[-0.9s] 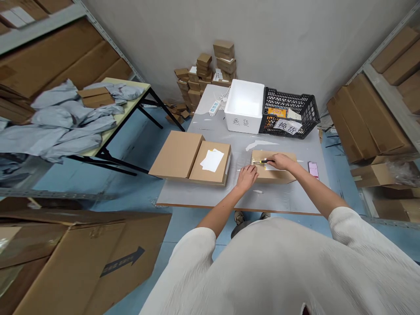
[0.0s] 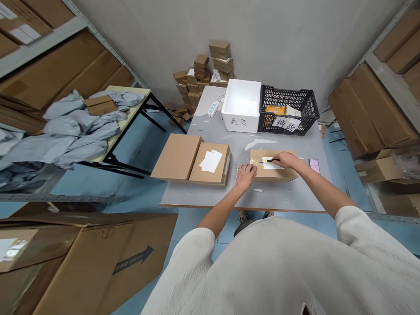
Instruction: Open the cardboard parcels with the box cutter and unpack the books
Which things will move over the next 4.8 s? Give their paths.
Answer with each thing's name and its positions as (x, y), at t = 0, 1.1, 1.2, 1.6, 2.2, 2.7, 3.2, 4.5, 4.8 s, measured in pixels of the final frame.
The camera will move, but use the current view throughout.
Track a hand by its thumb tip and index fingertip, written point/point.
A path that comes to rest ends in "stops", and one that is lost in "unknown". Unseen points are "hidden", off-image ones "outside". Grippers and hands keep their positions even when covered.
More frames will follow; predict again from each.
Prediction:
black and yellow box cutter: (271, 160) (312, 165) (312, 164) (307, 163) (300, 163) (310, 167) (306, 169) (304, 164) (302, 164)
left hand: (255, 173)/(258, 168) (258, 173)/(264, 167) (270, 174)/(273, 166) (284, 177)/(285, 165) (284, 180)/(285, 165) (285, 176)/(287, 161) (281, 163)/(282, 155) stops
right hand: (274, 161)/(274, 164) (311, 166)/(314, 167) (312, 164)/(315, 168) (308, 166)/(308, 167) (303, 163)/(299, 163) (308, 168)/(310, 171) (306, 171)/(302, 166) (306, 167)/(302, 161) (305, 166)/(300, 161)

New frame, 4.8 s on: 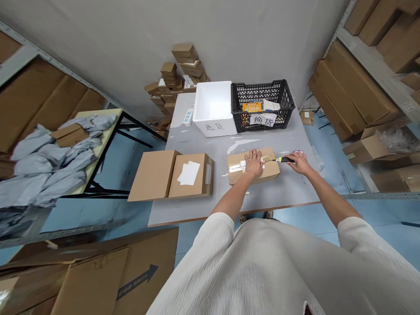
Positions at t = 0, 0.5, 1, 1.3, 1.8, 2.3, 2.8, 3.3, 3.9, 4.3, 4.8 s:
black and yellow box cutter: (285, 159) (283, 153) (262, 153) (268, 158) (267, 165) (260, 147) (270, 155) (278, 165) (280, 162) (279, 162) (282, 169)
left hand: (263, 161)/(262, 151) (264, 165)/(261, 154) (255, 180)/(255, 167) (241, 170)/(240, 163) (245, 165)/(243, 160) (264, 182)/(256, 160) (252, 180)/(256, 159) (258, 177)/(260, 161) stops
right hand: (287, 162)/(283, 156) (284, 156)/(282, 151) (264, 155)/(263, 151) (270, 161)/(270, 158) (267, 167)/(267, 166) (261, 151)/(263, 150) (271, 157)/(272, 157) (279, 164)/(279, 168) (281, 162)/(282, 164) (279, 164)/(282, 166) (278, 169)/(283, 171)

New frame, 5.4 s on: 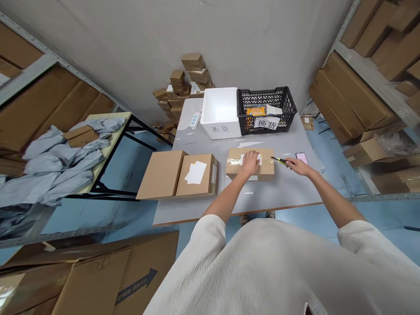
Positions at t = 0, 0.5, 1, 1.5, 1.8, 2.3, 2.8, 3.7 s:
black and yellow box cutter: (284, 162) (280, 166) (282, 165) (290, 162) (290, 169) (289, 175) (291, 181) (291, 181)
left hand: (258, 160)/(260, 154) (256, 163)/(258, 151) (257, 161)/(257, 152) (257, 162)/(256, 152) (255, 164)/(254, 155) (252, 166)/(252, 158) (240, 168)/(233, 155) (237, 171)/(236, 165)
right hand: (285, 162)/(282, 163) (283, 170)/(279, 164) (285, 168)/(282, 162) (291, 167)/(290, 162) (288, 173)/(291, 172) (287, 179)/(291, 177) (271, 163)/(267, 152) (270, 146)/(270, 140)

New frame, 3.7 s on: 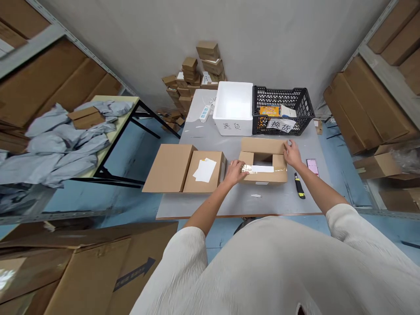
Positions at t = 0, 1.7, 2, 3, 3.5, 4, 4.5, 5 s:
dark-covered book: hidden (264, 172) (264, 172) (264, 173) (264, 174) (264, 173) (264, 168) (302, 144)
translucent white wrapping sheet: hidden (265, 171) (265, 171) (268, 171) (268, 172) (268, 172) (268, 169) (290, 147)
left hand: (247, 173)/(246, 166) (242, 184)/(245, 158) (241, 181)/(247, 155) (244, 182)/(247, 155) (243, 183)/(246, 156) (243, 183)/(245, 156) (241, 182)/(246, 156) (244, 174)/(247, 152)
right hand: (284, 150)/(283, 143) (285, 158)/(281, 145) (300, 161)/(298, 151) (256, 174)/(250, 173) (254, 175)/(248, 175) (252, 171)/(251, 172) (267, 166)/(266, 164) (307, 148)/(307, 141)

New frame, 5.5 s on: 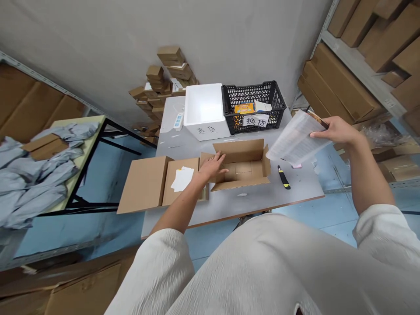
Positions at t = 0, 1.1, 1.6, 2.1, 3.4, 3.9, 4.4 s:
cardboard parcel with white label: (240, 166) (238, 169) (240, 169) (242, 169) (239, 143) (235, 143) (235, 141)
dark-covered book: (304, 134) (280, 182) (281, 181) (277, 184) stops
translucent white wrapping sheet: (297, 140) (279, 184) (282, 183) (278, 185) (278, 185) (278, 185) (278, 181)
left hand: (228, 170)/(226, 155) (236, 167)/(235, 159) (230, 168)/(230, 160) (208, 168)/(201, 157) (216, 145)/(214, 140) (234, 152)/(235, 143) (266, 175)/(270, 169)
right hand: (307, 135)/(315, 133) (282, 176)/(283, 172) (276, 173)/(272, 163) (267, 184)/(264, 175) (259, 155)/(258, 149) (268, 158)/(269, 148) (281, 170)/(280, 163)

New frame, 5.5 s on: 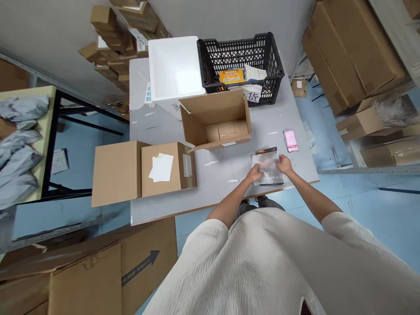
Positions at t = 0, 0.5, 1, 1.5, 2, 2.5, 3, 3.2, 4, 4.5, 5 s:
dark-covered book: (267, 166) (251, 166) (242, 171) (236, 172) stops
translucent white wrapping sheet: (266, 168) (253, 166) (243, 170) (240, 168) (237, 168) (229, 172) (223, 175) (222, 175) (225, 169) (216, 161) (227, 112)
left hand: (263, 173)/(260, 165) (239, 170)/(236, 164) (228, 175)/(227, 170) (224, 174)/(226, 169) (226, 173)/(227, 169) (229, 170)/(228, 167) (219, 173)/(220, 172) (218, 173)/(218, 170) (211, 169)/(215, 165) (204, 164)/(207, 158) (193, 165)/(191, 155)
right hand: (276, 161)/(277, 159) (258, 159)/(260, 158) (253, 165)/(254, 160) (254, 164)/(252, 160) (244, 164)/(243, 159) (229, 168)/(231, 162) (224, 179)/(218, 167) (223, 176)/(220, 172) (228, 165)/(224, 164) (214, 168)/(215, 164) (242, 103)/(244, 103)

